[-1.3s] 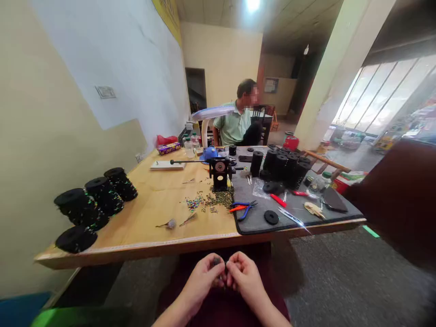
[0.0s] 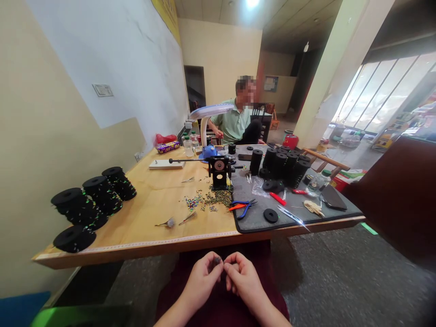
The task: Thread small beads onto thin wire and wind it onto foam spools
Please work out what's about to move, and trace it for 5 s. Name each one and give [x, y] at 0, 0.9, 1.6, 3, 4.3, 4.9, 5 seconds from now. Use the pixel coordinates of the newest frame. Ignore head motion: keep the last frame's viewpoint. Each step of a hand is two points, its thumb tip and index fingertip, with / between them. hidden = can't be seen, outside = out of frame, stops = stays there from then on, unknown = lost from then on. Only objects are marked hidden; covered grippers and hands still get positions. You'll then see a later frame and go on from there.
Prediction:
dark-headed bead holder with silver stem: [217, 264] [214, 265] [206, 259] [208, 264] [207, 247] [221, 262] [220, 263]
left hand: [226, 263]/[222, 268] [227, 264]/[224, 269] [215, 249]/[215, 251] [223, 253]/[219, 261] [222, 241]/[220, 247] [236, 257]/[234, 257] [235, 259]/[233, 258]
right hand: [223, 262]/[225, 267] [227, 257]/[230, 264] [229, 271]/[232, 272] [227, 263]/[230, 270] [224, 247]/[229, 251] [240, 231]/[242, 236] [242, 231]/[243, 234]

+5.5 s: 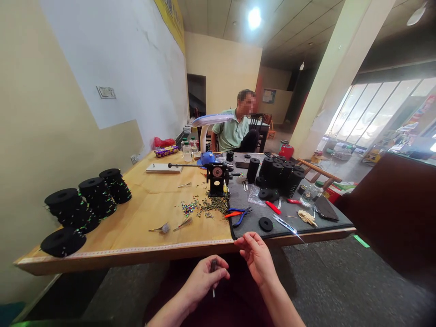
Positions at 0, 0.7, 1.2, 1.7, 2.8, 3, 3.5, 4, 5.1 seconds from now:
dark-headed bead holder with silver stem: [214, 272] [205, 226] stops
brownish wire bead holder with thin stem: [183, 223] [183, 223] [187, 217] [204, 246] [217, 270] [214, 273] [210, 271] [211, 269] [213, 273]
left hand: [230, 269]/[227, 267] [203, 231]/[208, 227] [181, 222]/[188, 220] [208, 250]/[203, 251] [225, 277]/[216, 279] [224, 273]/[220, 271] [222, 271]/[216, 274] [222, 271]/[216, 275] [225, 273]/[220, 278]
right hand: [245, 234]/[247, 237] [237, 252]/[238, 256] [230, 262]/[232, 267] [228, 263]/[230, 270] [219, 270]/[223, 277] [220, 267]/[224, 276] [221, 269]/[224, 280] [219, 272]/[222, 284] [227, 261]/[228, 271]

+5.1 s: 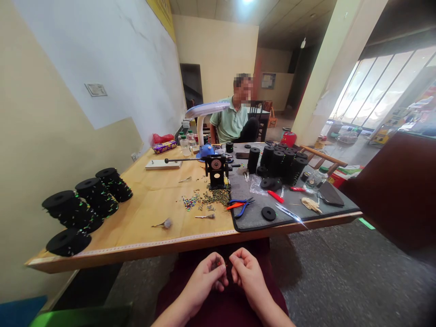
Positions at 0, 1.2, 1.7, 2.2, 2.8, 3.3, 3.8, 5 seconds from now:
dark-headed bead holder with silver stem: [206, 216] [206, 216] [206, 216] [206, 216] [206, 216] [206, 216] [211, 218] [222, 267]
brownish wire bead holder with thin stem: [217, 264] [209, 261] [199, 260] [205, 258] hidden hidden [189, 217] [189, 217]
left hand: [229, 264]/[224, 268] [224, 256]/[223, 260] [214, 254]/[213, 259] [223, 255]/[220, 263] [217, 251]/[218, 256] [190, 223]/[192, 219] [205, 218]/[213, 216] [232, 261]/[223, 265]
right hand: [230, 253]/[232, 261] [227, 273]/[229, 275] [231, 260]/[234, 266] [225, 263]/[228, 271] [220, 262]/[227, 266] [228, 256]/[232, 261] [231, 255]/[235, 261] [228, 256]/[231, 262]

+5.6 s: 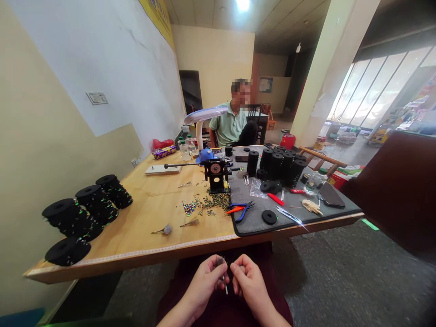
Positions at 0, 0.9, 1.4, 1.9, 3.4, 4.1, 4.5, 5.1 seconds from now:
dark-headed bead holder with silver stem: [222, 271] [221, 270] [223, 273] [222, 271] [209, 269] [212, 269] [211, 269] [219, 266]
right hand: [231, 261]/[234, 270] [229, 264]/[231, 274] [228, 262]/[230, 268] [234, 257]/[235, 265] [234, 263]/[238, 268] [229, 267]/[233, 274] [231, 258]/[226, 260] [232, 258]/[235, 265]

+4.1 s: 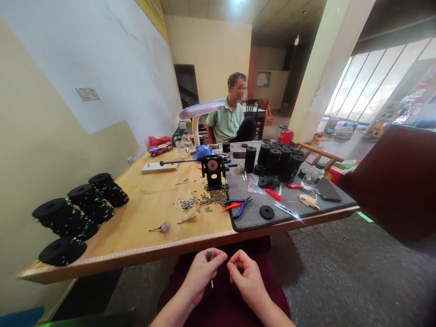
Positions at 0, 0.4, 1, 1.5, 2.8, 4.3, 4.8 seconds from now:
dark-headed bead holder with silver stem: [210, 264] [209, 265] [217, 262] [221, 269] stops
left hand: [228, 254]/[225, 262] [227, 254]/[224, 263] [224, 258]/[220, 256] [229, 261]/[220, 263] [228, 258]/[223, 263] [232, 263]/[226, 269] [232, 264]/[227, 268]
right hand: [227, 262]/[231, 269] [229, 253]/[224, 256] [229, 253]/[233, 259] [229, 254]/[232, 261] [229, 255]/[233, 263] [226, 257]/[229, 262] [234, 250]/[234, 259]

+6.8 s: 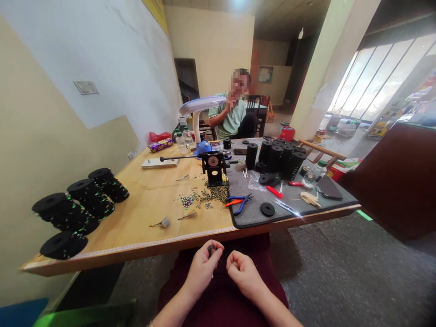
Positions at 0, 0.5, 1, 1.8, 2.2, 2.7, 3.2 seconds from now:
left hand: [224, 249]/[223, 250] [219, 251]/[218, 252] [227, 252]/[226, 257] [225, 248]/[220, 257] [223, 247]/[220, 255] [225, 248]/[222, 247] [238, 254]/[236, 256]
right hand: [229, 268]/[229, 270] [232, 254]/[235, 259] [230, 257]/[232, 263] [228, 241]/[224, 240] [220, 248]/[218, 250] [234, 240]/[234, 243] [237, 240]/[237, 243]

